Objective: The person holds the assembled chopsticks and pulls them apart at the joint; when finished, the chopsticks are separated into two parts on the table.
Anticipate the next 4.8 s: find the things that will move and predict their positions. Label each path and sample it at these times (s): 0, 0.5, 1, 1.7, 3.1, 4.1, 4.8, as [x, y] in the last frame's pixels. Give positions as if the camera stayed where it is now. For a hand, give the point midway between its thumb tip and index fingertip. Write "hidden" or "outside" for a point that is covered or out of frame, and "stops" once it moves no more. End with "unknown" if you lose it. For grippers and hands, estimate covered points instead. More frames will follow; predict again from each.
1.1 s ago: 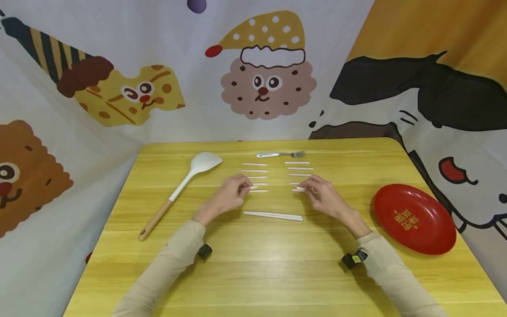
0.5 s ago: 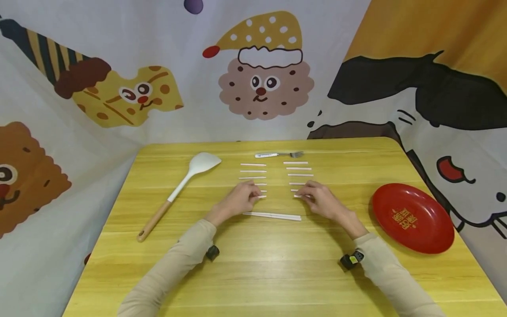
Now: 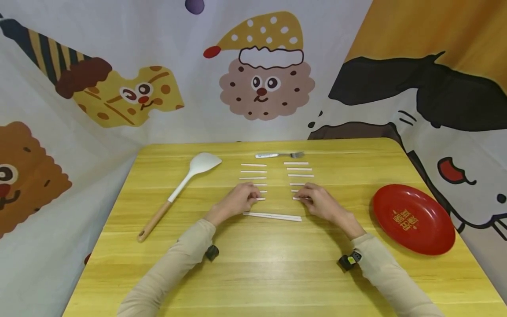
thin white chopstick tip half: [257, 213] [257, 213] [257, 213] [258, 214] [256, 201] [255, 194] [254, 188]
thick white chopstick handle half: [287, 217] [287, 217] [287, 217] [286, 216] [284, 203] [283, 197] [283, 192]
left hand: [260, 200] [262, 199] [266, 211] [264, 215] [266, 204] [266, 197] [267, 192]
right hand: [298, 199] [296, 196] [283, 205] [277, 215] [275, 204] [275, 198] [276, 192]

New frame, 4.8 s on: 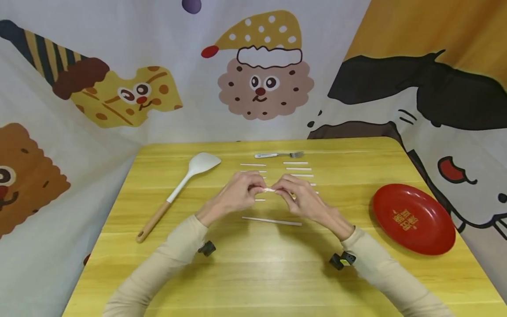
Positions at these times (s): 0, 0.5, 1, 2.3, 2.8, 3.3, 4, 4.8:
thin white chopstick tip half: [253, 188] [239, 185] [228, 181] [250, 208] [251, 209] hidden hidden [250, 210]
thick white chopstick handle half: [282, 192] [301, 193] [316, 194] [307, 206] [308, 206] [309, 206] [309, 206] hidden
thin white chopstick tip half: [257, 219] [257, 219] [257, 219] [257, 219] [257, 219] [256, 221] [256, 206] [239, 200]
thick white chopstick handle half: [287, 223] [287, 223] [287, 223] [287, 223] [287, 223] [286, 222] [284, 208] [306, 203]

